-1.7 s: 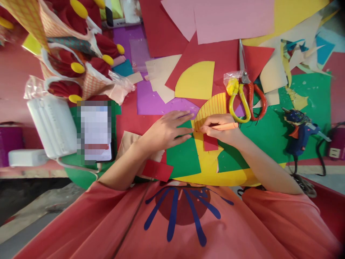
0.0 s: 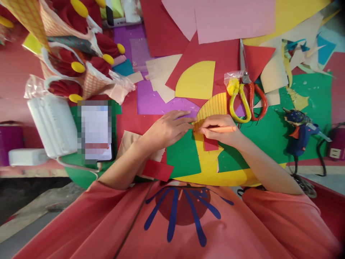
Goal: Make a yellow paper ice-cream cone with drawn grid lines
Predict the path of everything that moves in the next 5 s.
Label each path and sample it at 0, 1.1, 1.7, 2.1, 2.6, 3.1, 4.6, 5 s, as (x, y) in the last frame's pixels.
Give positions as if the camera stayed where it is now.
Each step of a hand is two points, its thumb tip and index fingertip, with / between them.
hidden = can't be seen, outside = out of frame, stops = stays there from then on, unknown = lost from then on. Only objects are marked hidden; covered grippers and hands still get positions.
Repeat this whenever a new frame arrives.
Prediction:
yellow quarter-circle paper with orange lines: (211, 112) (211, 119) (197, 117) (192, 121) (189, 129) (190, 129) (189, 126) (189, 126)
orange marker pen: (219, 129) (241, 120) (229, 118) (223, 120) stops
left hand: (187, 129)/(193, 128) (191, 139)/(198, 129) (193, 141)/(194, 133) (193, 139)/(202, 126) (190, 137)/(198, 124) (190, 136)/(198, 125) (190, 134)/(197, 119) (190, 134)/(197, 120)
right hand: (200, 131)/(201, 135) (225, 107)/(219, 105) (218, 115)/(216, 113) (209, 119)/(209, 118) (209, 112)/(206, 114) (206, 114)/(206, 117) (205, 116)/(203, 117) (204, 118)/(203, 122)

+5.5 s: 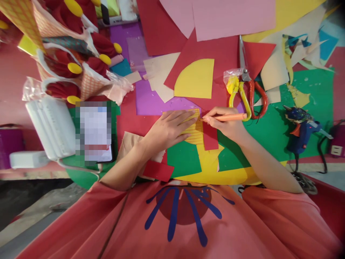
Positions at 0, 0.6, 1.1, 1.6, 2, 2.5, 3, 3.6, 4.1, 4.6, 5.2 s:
yellow quarter-circle paper with orange lines: (189, 125) (187, 121) (187, 121) (186, 121) (185, 118) stops
orange marker pen: (225, 118) (222, 118) (222, 119) (226, 120) (223, 121) (222, 123) (222, 122) (226, 123) (221, 126) (221, 127) (227, 120)
right hand: (204, 118)/(204, 123) (204, 116)/(206, 118) (203, 117)/(206, 119) (207, 117)/(209, 122) (204, 118)/(207, 122) (202, 121)/(211, 127) (203, 119)/(211, 126) (205, 121)/(213, 128) (202, 126)/(213, 132) (203, 125)/(213, 132) (208, 119)/(211, 126)

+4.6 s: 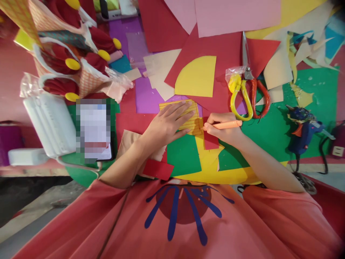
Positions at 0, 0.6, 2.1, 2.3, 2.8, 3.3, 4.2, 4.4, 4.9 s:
yellow quarter-circle paper with orange lines: (186, 117) (186, 116) (192, 130) (192, 130) (190, 125) (190, 124) (189, 121) stops
orange marker pen: (222, 126) (228, 119) (224, 116) (224, 117) (231, 115) (222, 115) (222, 115) (222, 117) (225, 117)
left hand: (190, 129)/(194, 112) (189, 129)/(194, 112) (191, 138)/(199, 129) (192, 139)/(198, 129) (189, 133)/(196, 122) (189, 132)/(196, 121) (189, 130)/(195, 118) stops
right hand: (203, 124)/(213, 131) (209, 118)/(211, 126) (201, 112)/(207, 120) (200, 113)/(207, 122) (215, 105)/(207, 114) (206, 111)/(205, 115) (205, 111)/(205, 115) (205, 113)/(206, 117) (207, 113)/(208, 119)

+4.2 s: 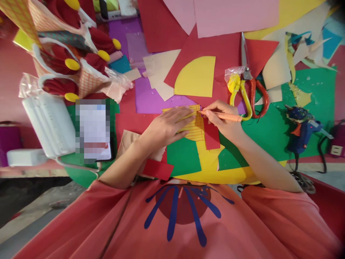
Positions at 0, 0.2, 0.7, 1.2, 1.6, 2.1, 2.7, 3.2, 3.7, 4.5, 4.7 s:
yellow quarter-circle paper with orange lines: (189, 121) (189, 121) (188, 120) (188, 119) (188, 119) (187, 117) (187, 116) (186, 114) stops
right hand: (204, 111)/(205, 115) (205, 113)/(206, 117) (207, 112)/(208, 119) (205, 114)/(207, 120) (205, 114)/(209, 121) (206, 114)/(206, 121) (207, 112)/(209, 120) (203, 115)/(209, 123) (202, 117)/(211, 126) stops

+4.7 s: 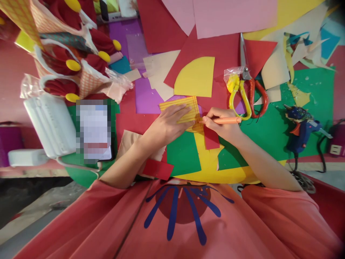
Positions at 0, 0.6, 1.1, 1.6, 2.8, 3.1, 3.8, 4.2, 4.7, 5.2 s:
yellow quarter-circle paper with orange lines: (185, 114) (185, 113) (185, 113) (188, 119) (194, 129) (194, 130) (192, 124) (193, 124) (192, 121) (192, 121)
orange marker pen: (222, 121) (221, 122) (221, 124) (228, 114) (224, 116) stops
left hand: (186, 127)/(193, 123) (187, 127)/(193, 123) (187, 126)/(193, 123) (187, 127)/(195, 120) (191, 136)/(197, 131) (191, 136)/(197, 131) (190, 131)/(197, 126) (190, 131)/(196, 127) (188, 129)/(196, 123) (188, 129)/(196, 123)
right hand: (202, 117)/(211, 126) (202, 119)/(214, 127) (203, 123)/(212, 130) (210, 108)/(207, 113) (203, 112)/(204, 119) (203, 111)/(204, 117) (205, 110)/(206, 115) (203, 112)/(205, 118) (205, 111)/(207, 115) (202, 114)/(209, 120)

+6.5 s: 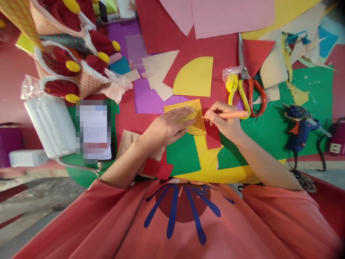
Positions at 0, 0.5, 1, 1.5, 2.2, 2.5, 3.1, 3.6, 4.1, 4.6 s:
yellow quarter-circle paper with orange lines: (189, 117) (188, 114) (188, 114) (188, 115) (187, 115) (188, 114) (193, 126) stops
orange marker pen: (225, 115) (222, 117) (222, 118) (221, 118) (221, 121) (225, 117) (226, 114) (222, 115) (222, 115) (225, 114)
left hand: (186, 129)/(194, 122) (187, 128)/(194, 125) (186, 128)/(195, 128) (186, 128)/(194, 129) (186, 129)/(193, 128) (186, 128)/(194, 129) (189, 136)/(196, 127) (190, 138)/(196, 130) (190, 138)/(196, 129) (189, 133)/(196, 126)
right hand: (204, 111)/(210, 119) (201, 115)/(208, 122) (202, 116)/(210, 123) (203, 117)/(210, 124) (203, 123)/(212, 128) (204, 116)/(210, 124) (206, 109)/(205, 114) (202, 111)/(202, 115) (202, 111)/(202, 116) (205, 108)/(205, 114)

